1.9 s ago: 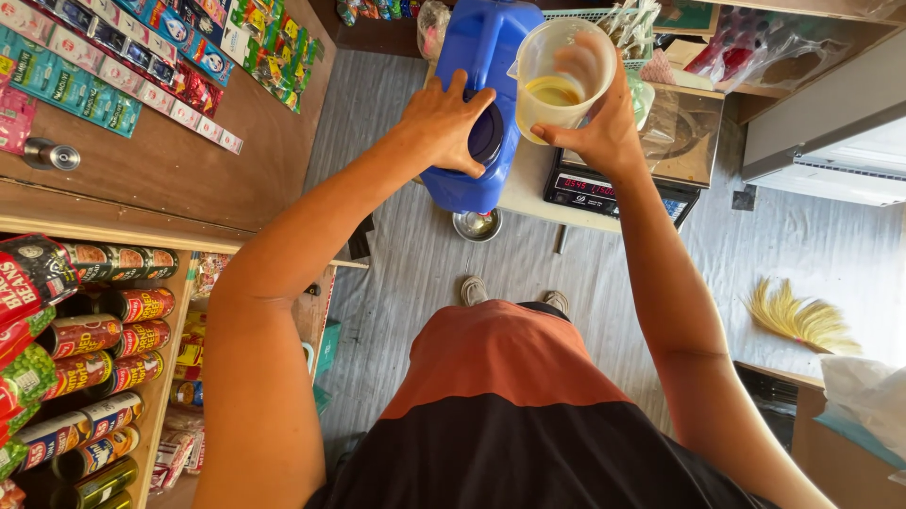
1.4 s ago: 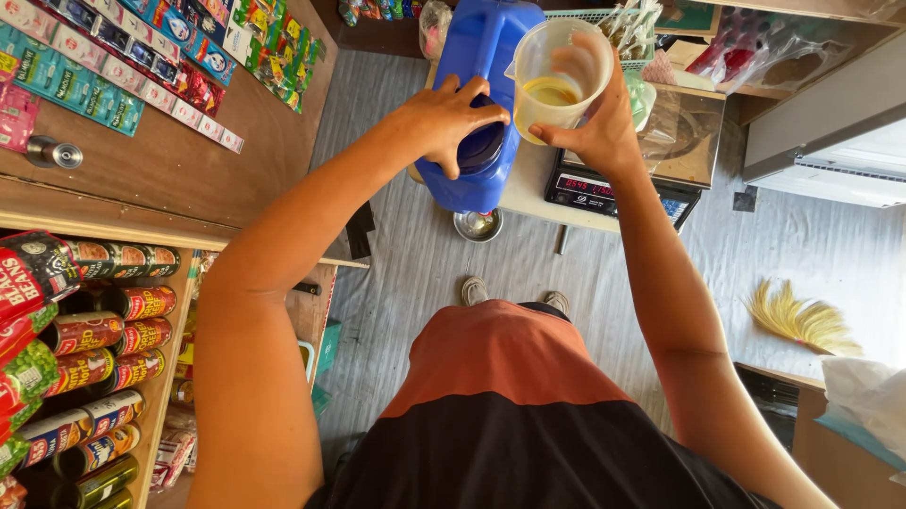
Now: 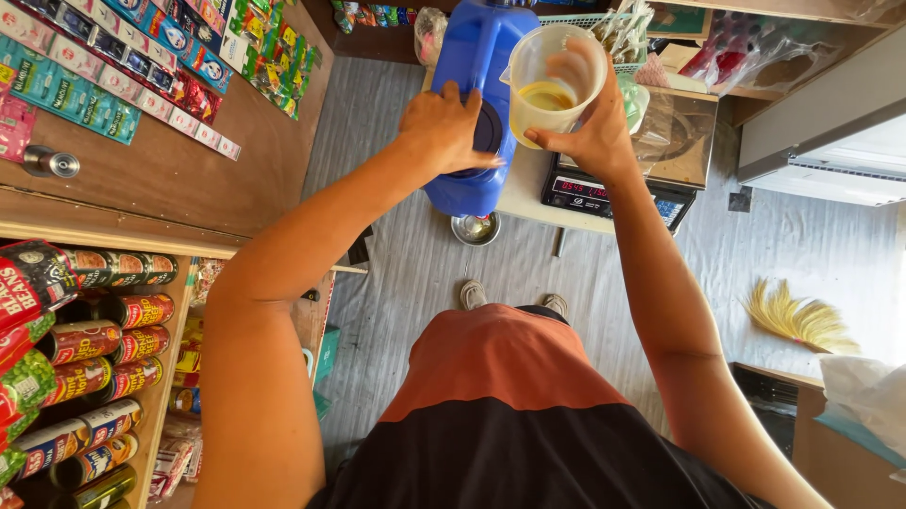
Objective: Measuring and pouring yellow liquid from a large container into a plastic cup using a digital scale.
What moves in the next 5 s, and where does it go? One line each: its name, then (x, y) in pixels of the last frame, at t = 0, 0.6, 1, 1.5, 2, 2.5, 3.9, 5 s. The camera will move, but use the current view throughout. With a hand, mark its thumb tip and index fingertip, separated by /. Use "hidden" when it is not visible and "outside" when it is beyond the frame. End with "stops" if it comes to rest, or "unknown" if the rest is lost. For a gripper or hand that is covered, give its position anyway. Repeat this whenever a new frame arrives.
translucent plastic measuring cup: (552, 85) (550, 86) (551, 84) (552, 86) (553, 84) (550, 86) (544, 88) (475, 92)
dark blue round jug lid: (476, 133) (481, 136) (480, 132) (473, 137) (475, 136) (479, 140) (476, 140) (453, 152)
left hand: (485, 181)/(483, 92) (485, 186)/(496, 96) (477, 181)/(495, 98) (453, 187)/(500, 115) (481, 180)/(481, 94) (480, 188)/(497, 95) (471, 185)/(490, 100) (472, 166)/(443, 71)
right hand: (528, 139)/(574, 48) (527, 139)/(571, 45) (527, 139)/(570, 44) (528, 139)/(572, 46) (526, 139)/(570, 44) (527, 141)/(570, 46) (519, 142)/(560, 46) (463, 146)/(486, 55)

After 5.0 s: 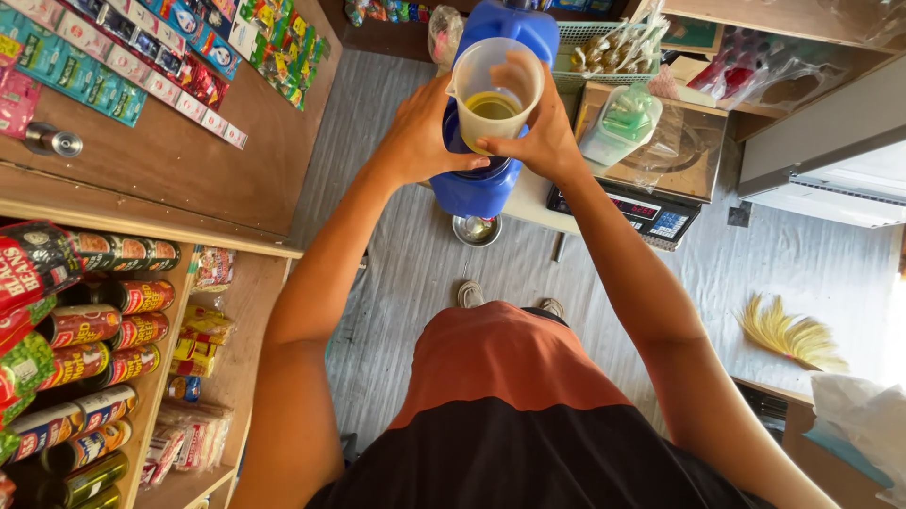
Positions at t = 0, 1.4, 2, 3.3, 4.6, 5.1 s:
translucent plastic measuring cup: (494, 93) (536, 129) stops
small clear plastic bag: hidden (659, 167) (697, 166) (756, 184) (576, 227) (545, 237)
left hand: (487, 168)/(465, 70) (551, 256)/(539, 229) (666, 197)/(674, 176) (738, 203)/(732, 193) (582, 249)/(554, 205) (563, 245)/(552, 208)
right hand: (480, 147)/(510, 57) (601, 236)/(610, 223) (698, 240)/(697, 231) (743, 202)/(739, 203) (587, 232)/(584, 235) (560, 239)/(558, 244)

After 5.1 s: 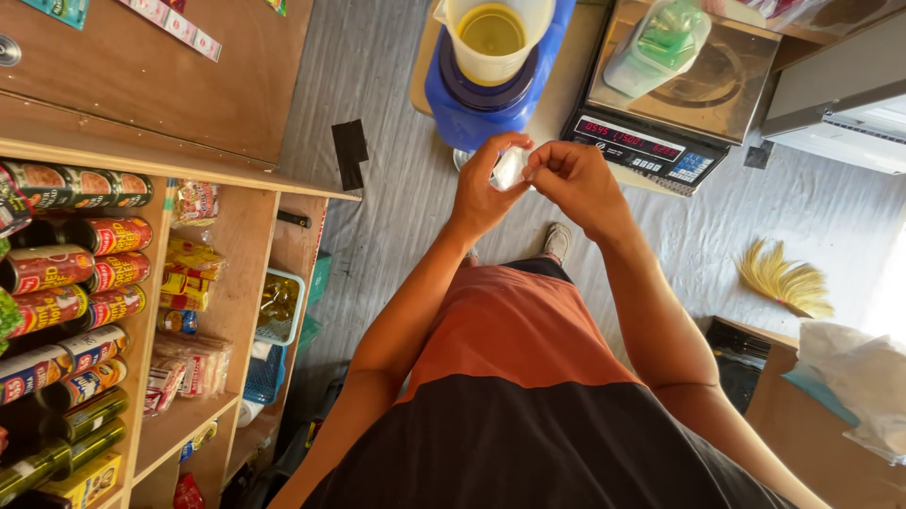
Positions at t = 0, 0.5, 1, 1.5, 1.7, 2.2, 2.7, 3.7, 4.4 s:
translucent plastic measuring cup: (494, 28) (494, 28) (494, 28) (490, 10) (485, 11) (503, 75) (512, 81) stops
small clear plastic bag: (510, 167) (486, 186) (470, 179) (434, 141) (432, 136) (450, 125) (461, 124) (476, 132) (479, 139)
left hand: (532, 180)/(521, 136) (514, 188)/(503, 147) (492, 168)/(483, 138) (461, 136)/(444, 114) (461, 131)/(442, 110) (480, 118)/(456, 99) (493, 118)/(468, 99) (506, 125)/(480, 105) (506, 122)/(482, 105)
right hand: (528, 171)/(526, 177) (512, 171)/(513, 176) (530, 126)/(551, 104) (463, 60)/outside (469, 63)/outside (536, 125)/(535, 17) (556, 126)/(550, 11) (563, 119)/(551, 14) (563, 121)/(542, 12)

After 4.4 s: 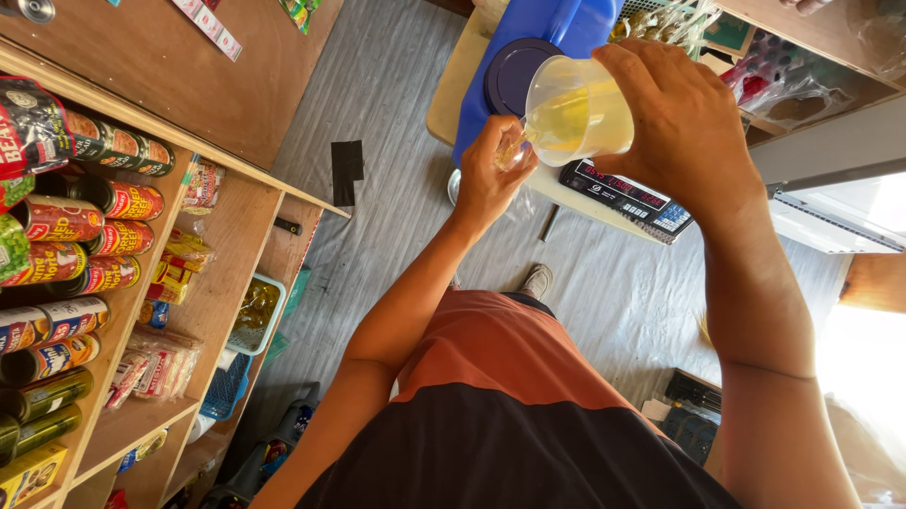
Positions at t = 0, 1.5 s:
translucent plastic measuring cup: (578, 110) (556, 50)
small clear plastic bag: (514, 161) (504, 113)
left hand: (538, 151)/(519, 131) (534, 103)/(517, 97)
right hand: (598, 155)/(601, 56) (524, 91)/(574, 20)

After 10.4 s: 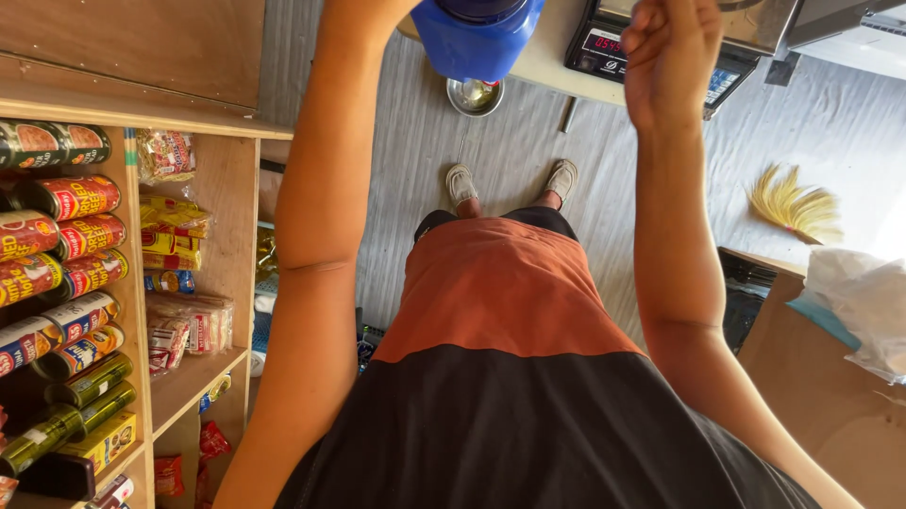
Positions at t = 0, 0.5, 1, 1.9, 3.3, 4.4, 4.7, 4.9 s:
small clear plastic bag: hidden outside (576, 68) (543, 98) (549, 81) (546, 97) (549, 101) (541, 94)
right hand: outside/(668, 2) (655, 58)/(663, 35) (584, 68)/(591, 46) (564, 102)/(571, 93) (562, 81)/(557, 84) (551, 98)/(563, 91) (549, 103)/(568, 93) (547, 102)/(573, 96)

